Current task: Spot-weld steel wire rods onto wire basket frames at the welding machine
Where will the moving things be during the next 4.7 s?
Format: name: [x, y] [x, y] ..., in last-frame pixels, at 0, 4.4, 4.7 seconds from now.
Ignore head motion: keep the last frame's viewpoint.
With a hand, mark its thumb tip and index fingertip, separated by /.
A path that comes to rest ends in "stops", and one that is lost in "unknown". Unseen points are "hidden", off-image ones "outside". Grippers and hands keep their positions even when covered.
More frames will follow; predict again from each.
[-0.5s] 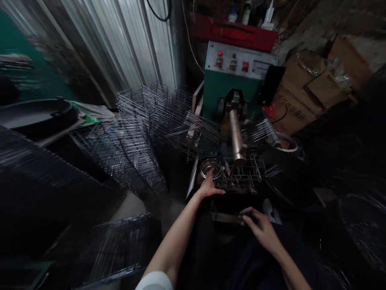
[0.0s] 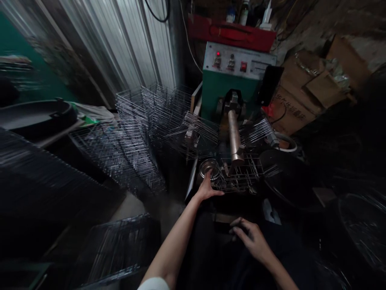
wire basket frame: [234, 175] [111, 251] [111, 251]
left hand: [222, 195]/[210, 169] [229, 257]/[217, 221] [228, 243]/[217, 212]

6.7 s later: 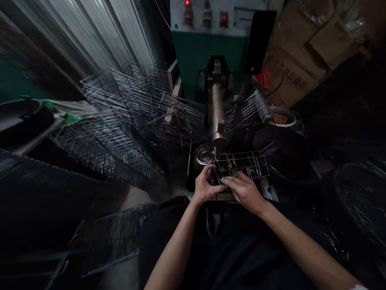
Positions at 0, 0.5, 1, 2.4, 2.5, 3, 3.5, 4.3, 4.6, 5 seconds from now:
wire basket frame: [239, 170] [239, 169] [234, 163] [223, 160] [224, 162] [226, 163] [212, 186] [236, 176] [235, 176] [237, 180]
bunch of short steel wire rods: hidden hidden hidden [235, 165] [237, 172] [239, 182] [215, 220] [221, 192] [222, 186] [228, 194]
left hand: [226, 185]/[217, 168] [225, 184]/[216, 168] [222, 172]/[213, 159] unknown
right hand: [232, 185]/[218, 180] [229, 183]/[218, 179] [222, 169]/[219, 170] [236, 167]/[236, 166] [241, 174]/[242, 174] [243, 187]/[240, 183] [228, 232]/[212, 216] [230, 193]/[217, 188] [231, 192]/[219, 187] [234, 197]/[227, 192]

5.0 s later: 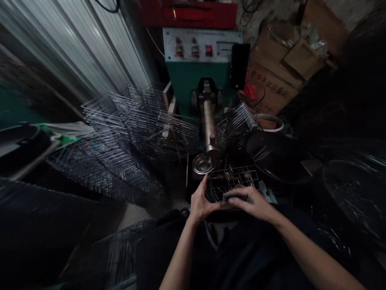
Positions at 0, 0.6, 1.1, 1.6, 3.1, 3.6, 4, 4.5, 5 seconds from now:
wire basket frame: [233, 185] [223, 189] [217, 184] [215, 182] [207, 169] [208, 172] [218, 188] [233, 191] [234, 184]
left hand: [223, 202]/[207, 174] [211, 208]/[195, 183] [204, 205]/[188, 180] [201, 200]/[186, 177] [194, 180]/[183, 163] [197, 184]/[185, 165] [204, 204]/[191, 177] [218, 205]/[204, 177] [221, 201]/[210, 173]
right hand: [231, 202]/[224, 197] [237, 197]/[226, 192] [231, 192]/[219, 188] [225, 187]/[216, 184] [271, 169]/[271, 165] unknown

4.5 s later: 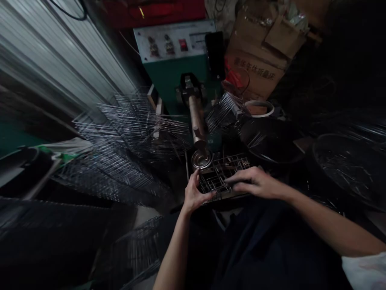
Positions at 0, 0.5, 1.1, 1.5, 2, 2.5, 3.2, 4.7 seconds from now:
wire basket frame: [224, 176] [226, 171] [225, 168] [224, 164] [220, 163] [218, 161] [214, 159] [209, 162]
left hand: [215, 192]/[199, 169] [217, 188]/[203, 165] [218, 185]/[204, 162] [216, 180]/[203, 159] [214, 175]/[200, 157] [212, 171]/[199, 154] [209, 165]/[195, 149] [204, 186]/[188, 174]
right hand: [235, 187]/[226, 181] [220, 186]/[211, 182] [222, 182]/[209, 181] [218, 177]/[206, 176] [214, 170]/[210, 169] [212, 166]/[210, 163] [212, 157]/[215, 158] [289, 193]/[292, 191]

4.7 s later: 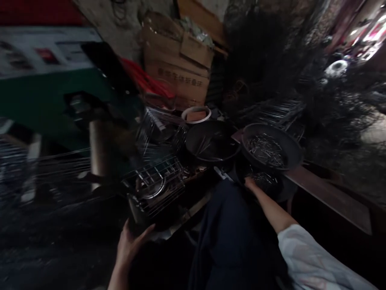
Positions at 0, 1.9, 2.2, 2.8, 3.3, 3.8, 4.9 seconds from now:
wire basket frame: [154, 189] [160, 186] [159, 187] [162, 207] [165, 227] [163, 220] [150, 219]
left hand: [151, 222]/[128, 217] [141, 229]/[125, 222] [146, 225]/[117, 215] unknown
right hand: [241, 181]/[243, 178] [249, 183]/[249, 183] [249, 188]/[248, 188] [253, 185]/[251, 185] [250, 189]/[249, 185] [252, 186]/[254, 186] [159, 230]/[153, 227]

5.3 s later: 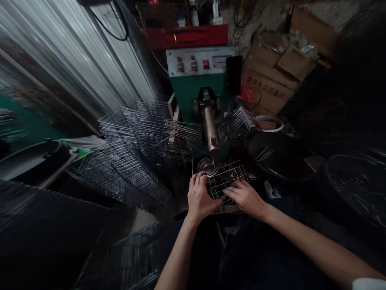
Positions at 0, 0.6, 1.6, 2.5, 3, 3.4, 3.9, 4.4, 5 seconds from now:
wire basket frame: [226, 184] [222, 181] [213, 172] [213, 172] [222, 210] [225, 194] [221, 183] [220, 179] [215, 170]
handful of bent steel wire pieces: hidden hidden [224, 166] [245, 184] [232, 211] [226, 196] hidden hidden hidden
left hand: [221, 195]/[210, 181] [219, 187]/[207, 173] [210, 170]/[200, 155] [203, 191]/[191, 169] [217, 218]/[209, 179] [220, 203]/[213, 171] [218, 190]/[210, 163] [218, 183]/[208, 158] [213, 171]/[205, 146]
right hand: [231, 195]/[223, 191] [229, 185]/[219, 183] [222, 165]/[223, 165] [241, 183]/[247, 185] [236, 212]/[231, 211] [229, 201]/[222, 196] [229, 188]/[218, 184] [225, 179]/[219, 177] [222, 166]/[222, 166]

